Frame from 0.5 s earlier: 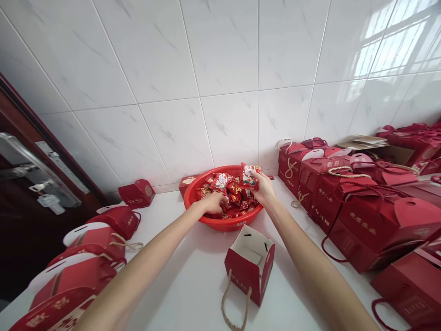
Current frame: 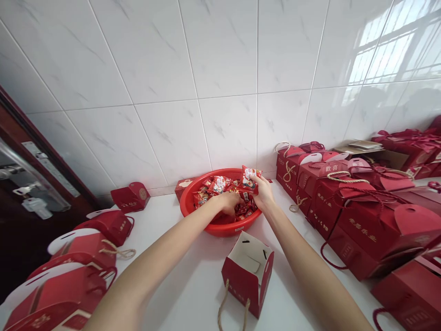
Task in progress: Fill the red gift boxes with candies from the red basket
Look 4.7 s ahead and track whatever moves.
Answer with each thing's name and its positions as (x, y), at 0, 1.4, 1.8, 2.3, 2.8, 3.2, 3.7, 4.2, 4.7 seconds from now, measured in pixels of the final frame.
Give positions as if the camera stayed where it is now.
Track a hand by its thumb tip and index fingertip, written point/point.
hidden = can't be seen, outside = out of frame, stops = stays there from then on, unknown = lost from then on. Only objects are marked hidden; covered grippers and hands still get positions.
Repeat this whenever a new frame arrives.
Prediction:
bunch of red and white candy packets: (251, 178) (250, 178) (249, 178) (250, 180) (250, 178) (249, 178) (256, 176) (247, 179) (242, 182)
right hand: (248, 175)/(251, 175) (248, 176)/(251, 176) (248, 176)/(251, 176) (248, 177)/(251, 177) (248, 176)/(251, 176) (248, 176)/(250, 176) (255, 174)/(258, 174) (244, 178)/(247, 177) (239, 181)/(242, 179)

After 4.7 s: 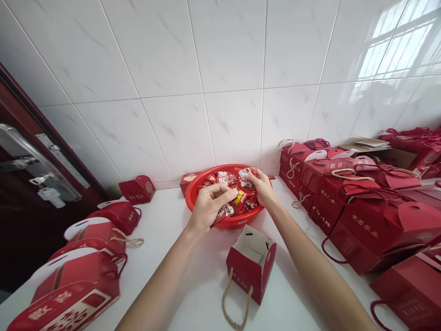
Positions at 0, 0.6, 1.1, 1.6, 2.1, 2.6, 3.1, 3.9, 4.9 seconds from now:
red gift box with tan rope handles: (252, 263) (252, 263) (252, 263) (252, 263) (252, 263) (247, 261) (242, 260) (241, 270) (239, 269)
bunch of red and white candy packets: (247, 177) (238, 183) (254, 207) (267, 195) (271, 195) (266, 193) (241, 230) (241, 260) (236, 271)
red candy packet with white pattern: (223, 211) (215, 220) (210, 249) (240, 242) (240, 234) (246, 277) (246, 277) hidden hidden
small red candy with yellow label: (238, 198) (233, 202) (252, 232) hidden hidden hidden hidden hidden hidden
left hand: (241, 191)/(232, 200) (235, 195)/(226, 207) (239, 220)/(233, 235) (253, 216)/(253, 219) (256, 229)/(258, 226) unknown
right hand: (243, 176)/(247, 174) (239, 196)/(237, 180) (253, 221)/(253, 208) (258, 203)/(267, 191) (258, 195)/(275, 191) (257, 180)/(263, 187) (241, 214)/(239, 213) (245, 236)/(237, 229) (242, 261)/(248, 264)

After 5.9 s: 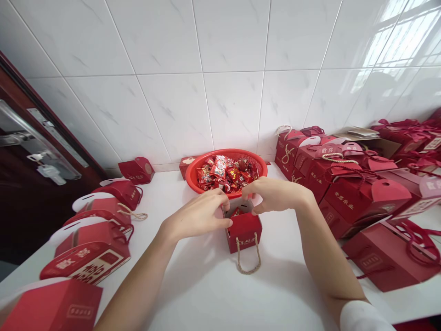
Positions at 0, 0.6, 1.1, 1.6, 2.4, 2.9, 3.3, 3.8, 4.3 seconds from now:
red gift box with tan rope handles: (243, 226) (241, 228) (240, 232) (238, 235) (238, 233) (245, 221) (245, 220) (376, 247) outside
left hand: (233, 220)/(226, 217) (244, 225)/(238, 215) (239, 222)/(230, 225) (241, 220)/(227, 217) (232, 210)/(223, 202) (240, 204)/(245, 186) (237, 194)/(241, 170) (236, 188)/(236, 180) (243, 198)/(242, 194)
right hand: (255, 212)/(248, 207) (251, 218)/(249, 211) (248, 217)/(244, 218) (264, 234)/(266, 234) (260, 194)/(256, 190) (235, 202)/(244, 199) (245, 178)/(248, 190) unknown

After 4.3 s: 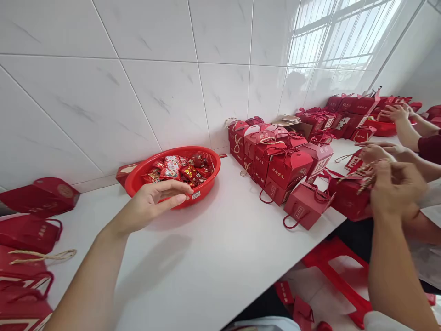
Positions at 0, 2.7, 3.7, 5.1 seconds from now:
red gift box with double-happiness print and red cord: (21, 308) (95, 255) (189, 228) (190, 231)
left hand: (189, 196)/(191, 192) (59, 243)/(28, 254) (167, 218)/(168, 217) (166, 192)/(167, 193)
right hand: (382, 157)/(380, 168) (251, 208)/(249, 211) (192, 218)/(200, 220) (197, 182)/(198, 181)

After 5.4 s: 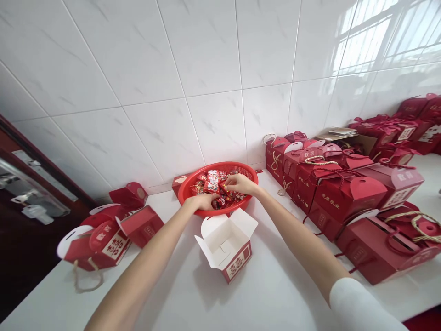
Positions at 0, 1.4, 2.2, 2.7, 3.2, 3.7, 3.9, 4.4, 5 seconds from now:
bunch of red and yellow candy packets: hidden (235, 185) (236, 178) (236, 180) (235, 181) (233, 174) (240, 171) stops
left hand: (215, 211)/(221, 201) (222, 204)/(225, 203) (215, 213)/(219, 211) (223, 188)/(215, 189) (227, 190)/(223, 183) (219, 187)/(219, 184) (217, 192)/(221, 193) (211, 211)/(207, 205) (210, 197)/(212, 198)
right hand: (226, 189)/(226, 189) (233, 175)/(235, 173) (239, 169)/(241, 170) (241, 173)/(241, 169) (233, 176)/(233, 172) (229, 171)/(231, 170) (235, 165)/(238, 165) stops

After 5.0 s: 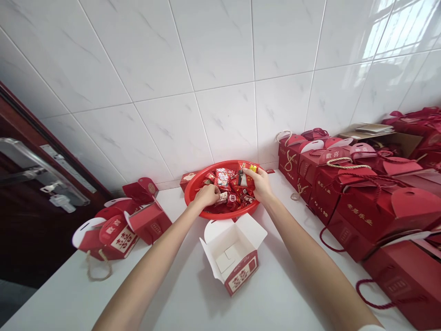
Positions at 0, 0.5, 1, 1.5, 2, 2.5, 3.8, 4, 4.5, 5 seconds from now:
small red wrapped candy: hidden hidden hidden hidden hidden hidden hidden (236, 195) (226, 175) (225, 172)
left hand: (216, 198)/(218, 199) (245, 206)/(252, 203) (232, 175)/(230, 177) (224, 180)/(227, 179) (233, 206)/(240, 202) (238, 200)/(246, 195) (233, 213)/(243, 208) (235, 209)/(240, 204) (236, 181)/(233, 176) (235, 175)/(235, 171)
right hand: (242, 168)/(244, 168) (244, 167)/(247, 167) (253, 164)/(257, 165) (251, 166)/(254, 166) (250, 166)/(253, 166) (249, 166)/(252, 166) (250, 167)/(252, 167) (249, 167)/(252, 167) (247, 167)/(249, 167) (246, 169)/(248, 169)

